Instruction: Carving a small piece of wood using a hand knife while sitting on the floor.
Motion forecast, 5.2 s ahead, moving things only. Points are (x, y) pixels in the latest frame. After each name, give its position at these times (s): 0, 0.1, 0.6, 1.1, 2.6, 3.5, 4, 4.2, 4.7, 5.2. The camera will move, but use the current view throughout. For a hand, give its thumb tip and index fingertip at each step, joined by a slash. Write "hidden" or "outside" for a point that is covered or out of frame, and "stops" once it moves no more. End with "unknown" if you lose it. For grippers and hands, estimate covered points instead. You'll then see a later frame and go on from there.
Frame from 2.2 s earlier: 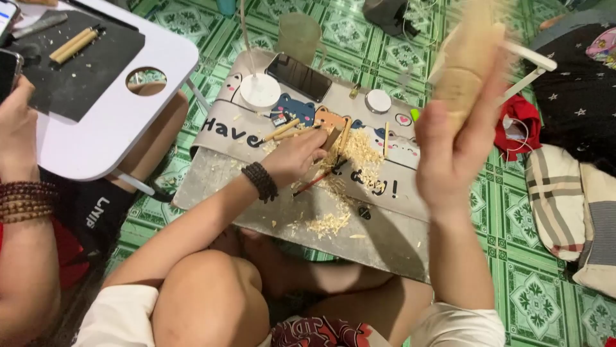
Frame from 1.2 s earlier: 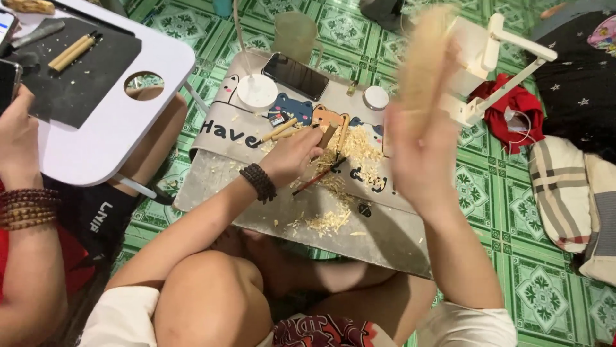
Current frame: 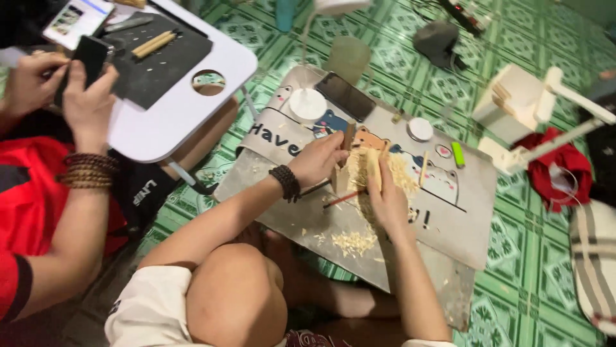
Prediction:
carving knife with brown handle: (347, 141) (340, 130) (341, 139) (332, 151) (309, 165) (314, 184) (320, 182) (327, 184) (321, 170) (329, 162)
small wood block: (342, 179) (339, 174) (347, 186) (342, 199) (336, 196) (335, 196) (337, 190) (337, 194) (349, 180) (356, 179)
left hand: (349, 153)/(339, 151) (342, 146)/(332, 146) (348, 146)/(342, 150) (338, 164)/(340, 154) (326, 181)/(317, 180) (312, 191)/(312, 187) (334, 193)/(343, 174) (329, 186)/(330, 180) (324, 176)/(319, 171) (328, 151)/(340, 151)
right hand: (366, 177)/(377, 156) (357, 180)/(366, 164) (343, 181)/(335, 165) (338, 189)/(327, 174) (322, 206)/(325, 197) (323, 204)/(320, 188) (321, 204)/(322, 184) (317, 200)/(319, 193) (330, 186)/(342, 167) (338, 180)/(350, 163)

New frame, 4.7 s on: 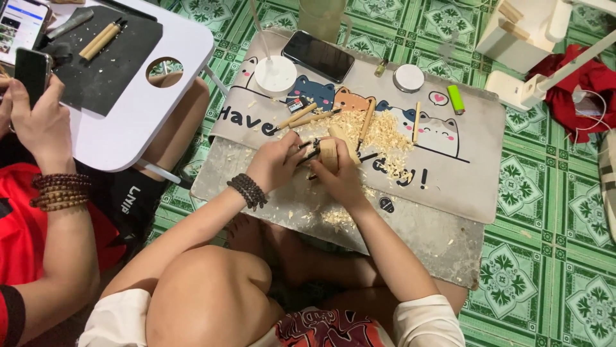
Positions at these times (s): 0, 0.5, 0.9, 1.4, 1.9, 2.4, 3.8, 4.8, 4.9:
thick pale wooden stick (mallet): (344, 141) (344, 141) (344, 141) (344, 141) (344, 141) (344, 141) (344, 141) (350, 129) (364, 114)
carving knife with brown handle: (299, 147) (297, 139) (283, 110) (318, 118) (328, 121) (330, 118) (331, 124) (344, 130) (344, 129)
left hand: (303, 153)/(298, 149) (293, 127)/(309, 125) (296, 126)/(307, 126) (325, 133)/(331, 130) (332, 135)/(323, 140) (338, 136)/(325, 132) (344, 143)/(323, 142) (353, 153)/(334, 145) (353, 152)/(334, 143)
right hand: (309, 164)/(319, 141) (315, 156)/(326, 134) (316, 159)/(324, 141) (312, 163)/(323, 144) (311, 166)/(323, 144) (314, 166)/(323, 130) (318, 169)/(322, 139) (358, 140)/(371, 134) (379, 128)/(391, 114)

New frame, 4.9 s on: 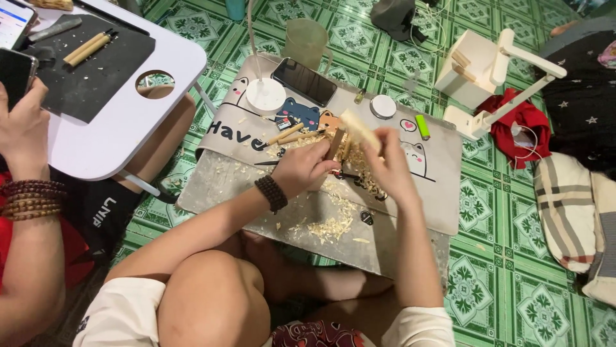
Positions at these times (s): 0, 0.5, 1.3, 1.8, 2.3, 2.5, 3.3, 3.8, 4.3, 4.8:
thick pale wooden stick (mallet): (360, 131) (395, 105) (370, 159) (369, 122) (349, 133) (355, 138) (355, 135) (384, 114) (381, 97) (398, 87)
right hand: (366, 146)/(375, 135) (393, 129)/(404, 92) (361, 169)/(354, 144) (377, 155)/(373, 123) (355, 159)/(354, 116) (363, 157)/(359, 118) (358, 159)/(350, 112) (368, 121)/(382, 104) (363, 53)/(377, 69) (379, 50)/(393, 80)

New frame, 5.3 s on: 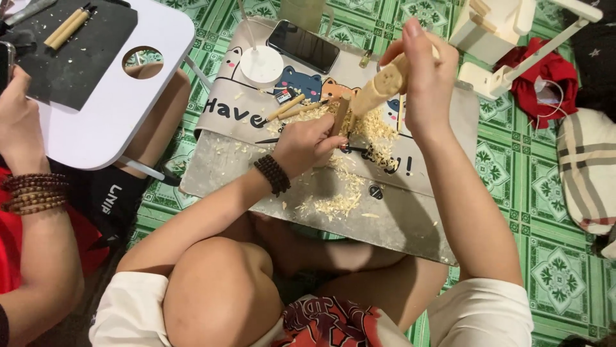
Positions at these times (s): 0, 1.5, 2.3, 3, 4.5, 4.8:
thick pale wooden stick (mallet): (387, 83) (397, 44) (371, 104) (413, 40) (451, 40) (429, 64)
right hand: (409, 27)/(387, 66) (389, 88)/(404, 104) (353, 128)/(347, 71) (394, 63)/outside (420, 72)/outside (399, 100)/(416, 14)

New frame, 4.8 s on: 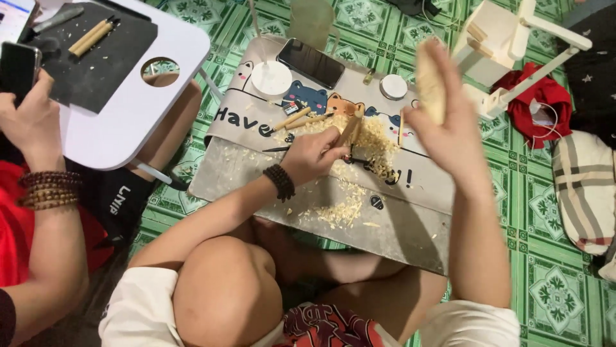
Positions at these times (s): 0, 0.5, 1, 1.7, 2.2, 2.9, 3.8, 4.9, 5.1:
thick pale wooden stick (mallet): (431, 85) (334, 143) (339, 144) stops
carving knife with brown handle: (347, 132) (303, 111) (298, 119) (322, 134) (315, 116) (313, 135) (311, 149) (310, 161) (311, 161)
small wood block: hidden (317, 152) (318, 173) (318, 174) (320, 168) (322, 169) (313, 176) stops
left hand: (348, 150)/(332, 149) (320, 126)/(316, 129) (315, 123)/(310, 119) (330, 143)/(319, 149) (323, 127)/(322, 131) (325, 145)/(317, 140) (318, 166)/(303, 160) (318, 172)/(306, 169) (319, 173)/(307, 170)
right hand: (403, 116)/(420, 41) (330, 154)/(329, 125) (313, 167)/(308, 149) (303, 181)/(306, 162) (305, 179)/(310, 163) (309, 169)/(314, 143) (315, 184)/(316, 173) (315, 183)/(309, 169) (315, 182)/(310, 168)

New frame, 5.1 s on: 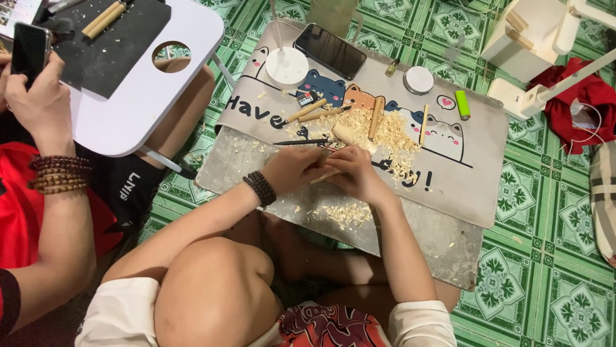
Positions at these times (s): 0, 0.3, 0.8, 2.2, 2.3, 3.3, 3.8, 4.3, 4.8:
thick pale wooden stick (mallet): (353, 139) (353, 139) (353, 139) (353, 139) (353, 139) (350, 139) (355, 144) (339, 154) (392, 120)
right hand: (325, 179)/(321, 164) (327, 180)/(324, 166) (326, 180)/(321, 164) outside unknown

